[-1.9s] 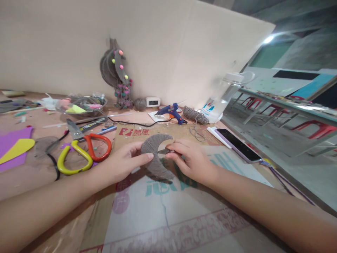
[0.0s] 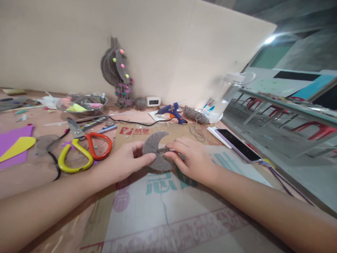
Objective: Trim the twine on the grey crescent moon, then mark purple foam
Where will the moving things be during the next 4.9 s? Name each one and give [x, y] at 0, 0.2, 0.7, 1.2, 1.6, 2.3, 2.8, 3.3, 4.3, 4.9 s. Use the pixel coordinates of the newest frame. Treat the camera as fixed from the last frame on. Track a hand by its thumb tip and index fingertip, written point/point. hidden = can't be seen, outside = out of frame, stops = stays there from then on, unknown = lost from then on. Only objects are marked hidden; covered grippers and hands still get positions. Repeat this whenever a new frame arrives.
small thread snips: [168, 150] [169, 150] [169, 149] [169, 149] [172, 158] [171, 161] [166, 149] stops
left hand: [158, 155]/[164, 152] [159, 156]/[164, 154] [159, 154]/[159, 158] [157, 152]/[158, 153] [157, 150]/[157, 151] [154, 150]/[156, 153] [156, 151]/[157, 154] [156, 152]/[157, 155] [156, 152]/[158, 155] [156, 152]/[161, 152]
right hand: [167, 154]/[167, 150] [167, 154]/[167, 151] [168, 153]/[167, 150] [169, 152]/[167, 147] [167, 161]/[165, 162] [164, 164]/[164, 163] [171, 152]/[166, 146] stops

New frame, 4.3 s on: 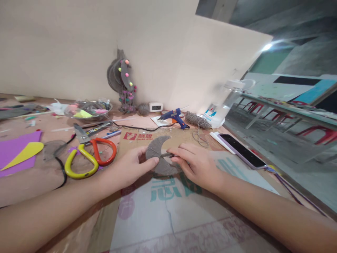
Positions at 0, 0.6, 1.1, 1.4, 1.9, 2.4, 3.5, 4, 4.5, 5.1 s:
small thread snips: [170, 155] [170, 155] [168, 157] [169, 157] [171, 155] [170, 157] [177, 165] [178, 165] [175, 152] [172, 155]
left hand: [161, 158]/[162, 161] [161, 158]/[165, 158] [161, 160]/[163, 164] [162, 160]/[165, 163] [161, 159]/[161, 164] [161, 159]/[164, 161] [161, 155]/[162, 154] [162, 155]/[162, 157] [160, 160]/[162, 160] [160, 159]/[158, 163]
right hand: [174, 158]/[169, 153] [174, 158]/[169, 154] [172, 159]/[168, 153] [173, 160]/[169, 154] [174, 159]/[170, 153] [173, 159]/[169, 153] [168, 166]/[173, 170] [169, 165]/[173, 170] [173, 155]/[169, 149] [172, 158]/[168, 153]

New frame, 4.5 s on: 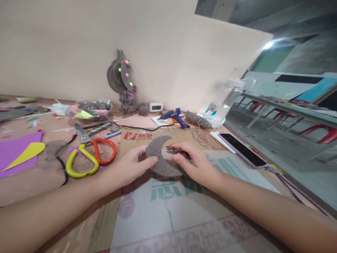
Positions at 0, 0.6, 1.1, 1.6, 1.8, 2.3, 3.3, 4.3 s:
small thread snips: [175, 151] [172, 154] [171, 155] [173, 152] [172, 156] [171, 156] [172, 155] [170, 157]

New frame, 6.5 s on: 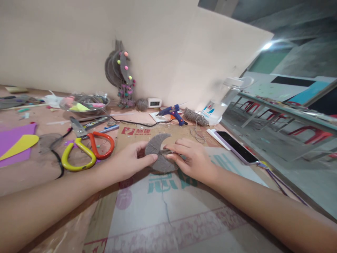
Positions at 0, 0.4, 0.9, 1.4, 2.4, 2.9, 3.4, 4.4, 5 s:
grey twine-wrapped crescent moon: [154, 151] [154, 151] [154, 151] [154, 152] [151, 150] [150, 138] [157, 135] [157, 141] [152, 138]
small thread snips: [169, 152] [169, 153] [169, 153] [168, 154] [174, 158] [172, 153] [173, 152] [171, 153] [169, 150]
left hand: [159, 156]/[166, 153] [159, 157]/[163, 156] [159, 156]/[162, 157] [159, 158]/[161, 160] [156, 143]/[158, 149] [158, 151]/[158, 154] [160, 153]/[162, 152] [159, 158]/[157, 161] [157, 152]/[158, 156]
right hand: [168, 155]/[165, 150] [168, 155]/[164, 150] [168, 156]/[165, 150] [167, 157]/[163, 151] [164, 161]/[169, 168] [163, 157]/[166, 163] [162, 153]/[166, 160] [162, 155]/[166, 162] [175, 147]/[168, 145]

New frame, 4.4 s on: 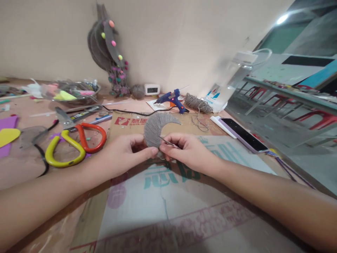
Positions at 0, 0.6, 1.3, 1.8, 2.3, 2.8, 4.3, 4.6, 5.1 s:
grey twine-wrapped crescent moon: [153, 131] [148, 127] [148, 125] [147, 126] [149, 127] [148, 126] [154, 129] stops
small thread snips: [171, 143] [168, 140] [166, 141] [164, 142] [164, 143] [166, 140] [174, 147] [174, 148] [173, 145]
left hand: [157, 150]/[154, 154] [154, 143]/[155, 148] [153, 144]/[155, 146] [152, 146]/[156, 148] [152, 148]/[157, 148] [150, 146]/[154, 148] [158, 151]/[155, 157] [160, 153]/[159, 158] [158, 150]/[157, 154]
right hand: [159, 146]/[164, 154] [174, 137]/[167, 135] [168, 145]/[163, 137] [168, 146]/[164, 139] [168, 148]/[164, 140] [169, 145]/[164, 138] [159, 152]/[163, 151] [162, 151]/[167, 156] [162, 148]/[165, 153]

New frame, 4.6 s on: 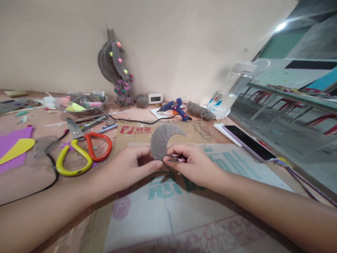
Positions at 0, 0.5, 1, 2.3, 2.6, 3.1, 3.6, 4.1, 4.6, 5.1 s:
grey twine-wrapped crescent moon: [160, 141] [157, 140] [157, 140] [153, 138] stops
small thread snips: [176, 158] [176, 155] [174, 157] [173, 148] [169, 153] stops
left hand: [163, 163]/[162, 168] [161, 160]/[160, 163] [162, 163]/[161, 165] [158, 155]/[161, 157] [157, 155]/[158, 158] [157, 154]/[158, 157] [158, 156]/[160, 157] [157, 156]/[161, 156] stops
right hand: [165, 161]/[170, 166] [165, 158]/[168, 162] [163, 160]/[166, 162] [175, 154]/[166, 141] [174, 157]/[165, 147] [173, 155]/[167, 148] stops

